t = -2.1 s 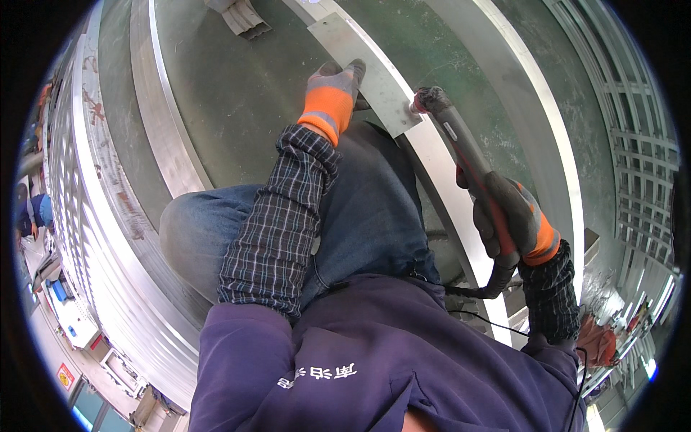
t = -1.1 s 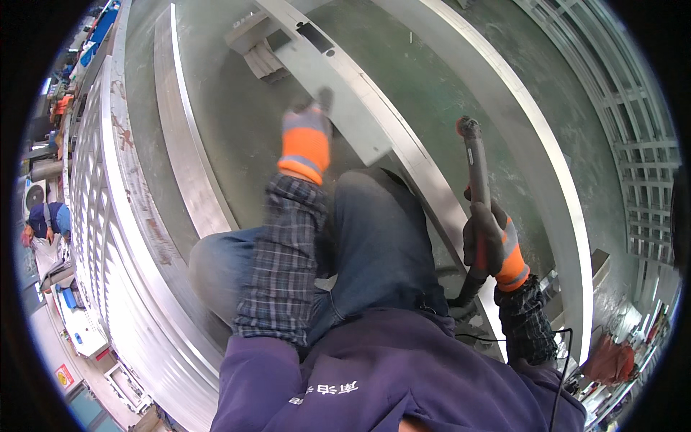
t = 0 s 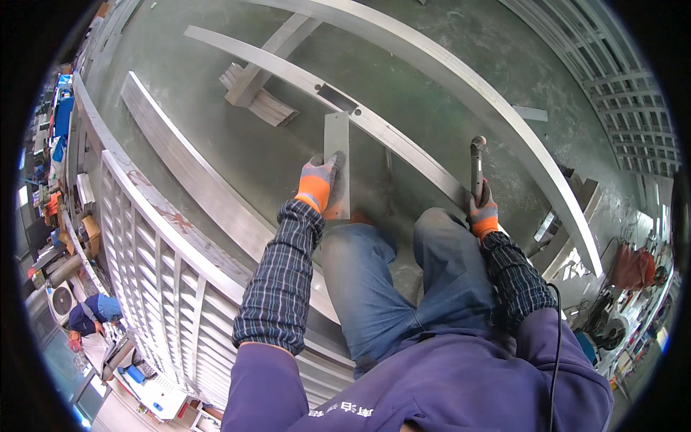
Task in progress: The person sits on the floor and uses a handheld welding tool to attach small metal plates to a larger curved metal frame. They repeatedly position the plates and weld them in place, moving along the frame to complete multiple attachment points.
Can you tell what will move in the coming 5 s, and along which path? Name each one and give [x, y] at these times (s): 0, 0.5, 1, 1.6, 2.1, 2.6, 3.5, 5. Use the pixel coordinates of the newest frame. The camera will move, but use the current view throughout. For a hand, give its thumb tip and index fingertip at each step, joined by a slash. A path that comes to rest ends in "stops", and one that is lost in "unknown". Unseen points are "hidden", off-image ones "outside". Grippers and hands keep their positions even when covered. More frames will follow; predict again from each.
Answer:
small rectangular metal plate: [337, 164] [361, 172] [358, 162] [366, 140] [368, 141] [372, 136] stops
black and red handheld torch: [477, 178] [474, 182] [474, 182] [412, 175] [398, 178] [394, 179] [391, 180] [396, 189]
left hand: [340, 153]/[338, 156] [357, 164]/[357, 166] [354, 159]/[353, 159] [364, 138]/[364, 136] [367, 135]/[366, 131] [372, 134]/[369, 128] stops
right hand: [471, 197]/[484, 179] [467, 200]/[480, 181] [466, 198]/[480, 186] [417, 182]/[397, 176] [415, 176]/[384, 173] [409, 172]/[383, 172] [401, 171]/[380, 174] [408, 183]/[386, 185]

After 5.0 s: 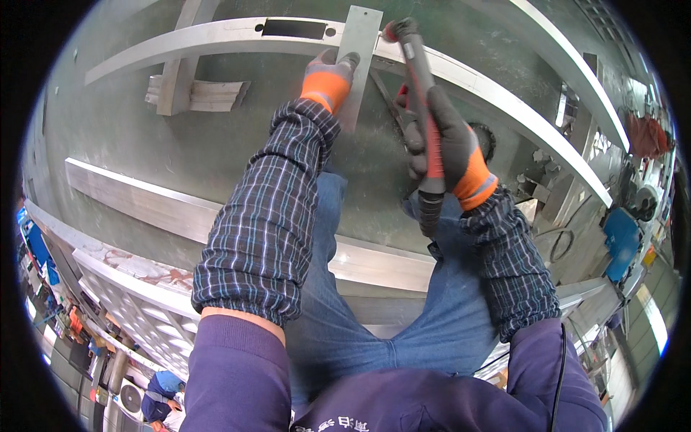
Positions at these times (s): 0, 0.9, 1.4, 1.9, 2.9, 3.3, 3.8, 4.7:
small rectangular metal plate: [357, 62] [402, 82] [402, 83] [399, 84] [402, 85] [402, 85] [404, 85] [408, 86]
black and red handheld torch: [424, 105] [468, 132] [465, 130] [460, 127] [455, 128] [455, 129] [455, 134] [456, 141]
left hand: [356, 56]/[340, 54] [405, 77]/[394, 75] [406, 74]/[397, 74] [404, 74]/[393, 72] [407, 76]/[398, 77] [406, 77]/[397, 75] [408, 77]/[395, 74] [413, 78]/[405, 74]
right hand: [441, 90]/[406, 106] [484, 118]/[444, 122] [480, 116]/[439, 122] [475, 115]/[434, 122] [466, 113]/[433, 124] [466, 113]/[433, 125] [466, 117]/[433, 131] [467, 128]/[435, 141]

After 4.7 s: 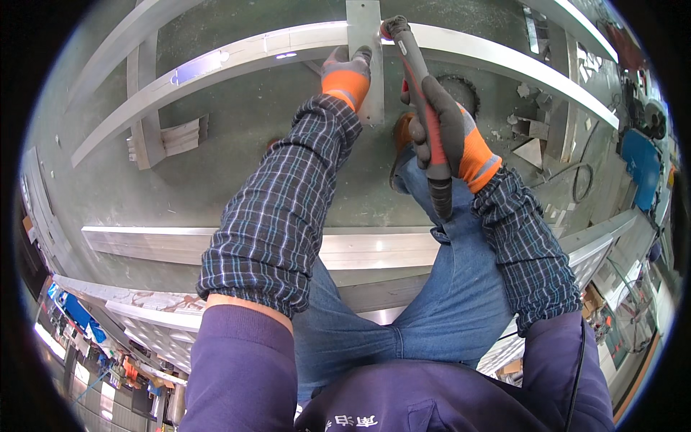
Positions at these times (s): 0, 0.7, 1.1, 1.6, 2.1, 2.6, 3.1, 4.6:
small rectangular metal plate: [367, 57] [345, 68] [287, 102] [349, 78] [348, 74] [351, 61] stops
black and red handheld torch: [424, 97] [442, 63] [471, 80] [487, 27] [438, 3] outside [375, 12] [363, 18]
left hand: [368, 48]/[361, 46] [340, 65]/[334, 63] [284, 96]/[286, 103] [332, 79]/[347, 89] [347, 74]/[339, 80] [351, 59]/[342, 62] [350, 60]/[338, 62] [349, 56]/[336, 59]
right hand: [429, 80]/[406, 103] [459, 70]/[426, 87] [487, 93]/[462, 91] [498, 29]/[482, 40] [461, 6]/[446, 21] outside/[441, 23] outside/[396, 27] [360, 4]/[387, 28]

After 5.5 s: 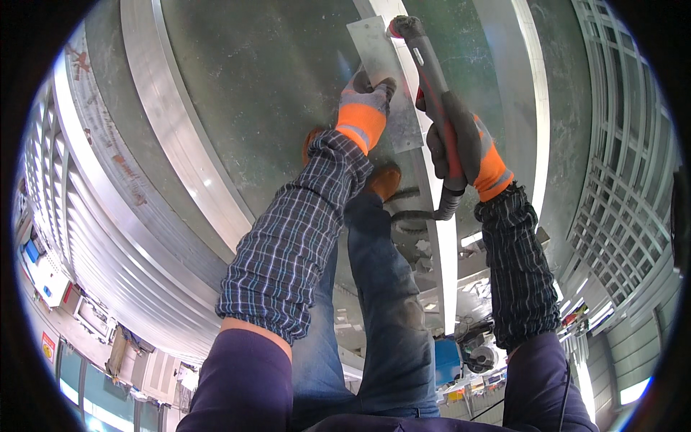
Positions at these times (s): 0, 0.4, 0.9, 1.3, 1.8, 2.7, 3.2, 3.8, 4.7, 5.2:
small rectangular metal plate: [389, 80] [386, 81] [387, 81] [386, 80] [385, 79] [384, 78] [384, 78] [343, 115] [349, 172] [352, 159]
black and red handheld torch: [438, 97] [439, 112] [445, 130] [445, 143] [446, 159] [449, 183] [447, 196] [489, 202] [423, 171] [436, 191]
long aluminium tube with cutouts: [409, 71] [409, 71] [409, 71] [409, 71] [409, 71] [409, 71] [409, 71] [409, 71] [377, 98] [380, 92]
left hand: [390, 81]/[382, 68] [390, 81]/[383, 70] [391, 81]/[385, 72] [391, 79]/[385, 70] [388, 79]/[383, 71] [384, 82]/[381, 75] [387, 77]/[380, 75] [346, 108]/[340, 107] [366, 155]/[370, 157] [366, 143]/[364, 145]
right hand: [449, 98]/[430, 125] [452, 117]/[424, 126] [453, 141]/[428, 144] [454, 158]/[432, 160] [451, 181]/[440, 168] [459, 199]/[439, 197] [447, 221]/[438, 204] [483, 222]/[471, 202] [408, 186]/[423, 174] [423, 200]/[429, 195]

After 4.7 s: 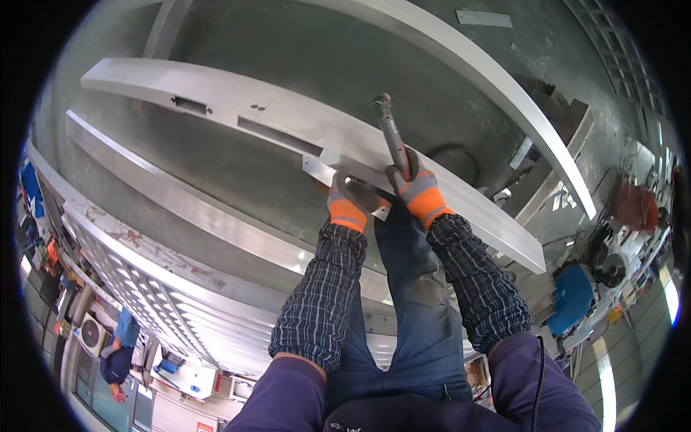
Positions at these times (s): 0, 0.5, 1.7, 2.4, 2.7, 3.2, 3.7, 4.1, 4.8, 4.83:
small rectangular metal plate: [348, 187] [348, 175] [321, 204] [318, 200] [324, 197] [327, 196] [328, 196] [329, 197] [321, 198] [322, 198]
black and red handheld torch: [396, 146] [425, 152] [307, 148] [308, 140] stops
long aluminium tube with cutouts: [313, 127] [316, 118] [300, 137] stops
left hand: [349, 167]/[359, 163] [346, 156]/[351, 156] [343, 192]/[342, 185] [350, 180]/[343, 173] [355, 178]/[347, 172] [355, 180]/[347, 174] [354, 179]/[349, 174] [356, 183]/[351, 176] [351, 181]/[345, 176] [351, 181]/[345, 176]
right hand: [388, 170]/[402, 147] [413, 170]/[426, 158] [308, 146]/[323, 163] [305, 133]/[321, 151] [304, 134]/[323, 153] [306, 139]/[330, 157] [306, 141]/[321, 154] [305, 139]/[326, 158] [306, 133]/[326, 159] [306, 134]/[325, 158]

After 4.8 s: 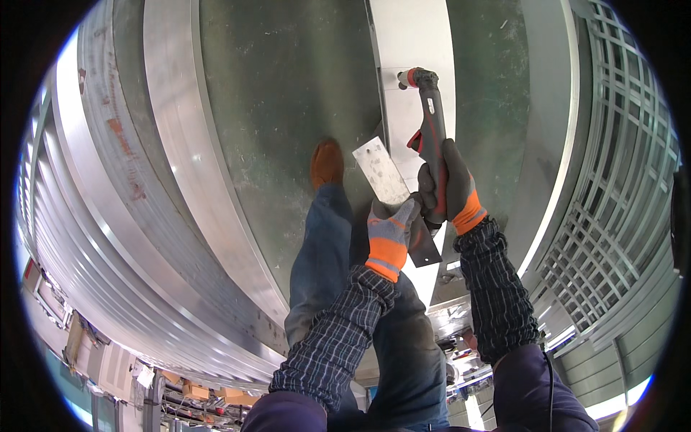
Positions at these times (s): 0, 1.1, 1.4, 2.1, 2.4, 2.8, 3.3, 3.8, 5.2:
small rectangular metal plate: [398, 201] [396, 206] [394, 207] [298, 152] [282, 150] [304, 147] stops
black and red handheld torch: [434, 138] [429, 143] [445, 144] [470, 211] [477, 223] [476, 230] [495, 255] [505, 249] [497, 191]
long aluminium tube with cutouts: [408, 114] [408, 114] [408, 114] [408, 114] [408, 114] [408, 114] [432, 111] [451, 120] [468, 130]
left hand: [408, 202]/[399, 191] [402, 203]/[406, 195] [402, 208]/[402, 199] [300, 151]/[277, 139] [284, 156]/[272, 147] [345, 143]/[339, 130] [432, 163]/[384, 144] [430, 146]/[408, 130] [438, 160]/[426, 143]
right hand: [451, 139]/[428, 169] [440, 143]/[418, 172] [458, 154]/[426, 173] [480, 225]/[444, 220] [487, 234]/[454, 221] [483, 243]/[456, 226] [497, 269]/[478, 249] [501, 257]/[490, 242] [499, 199]/[481, 188]

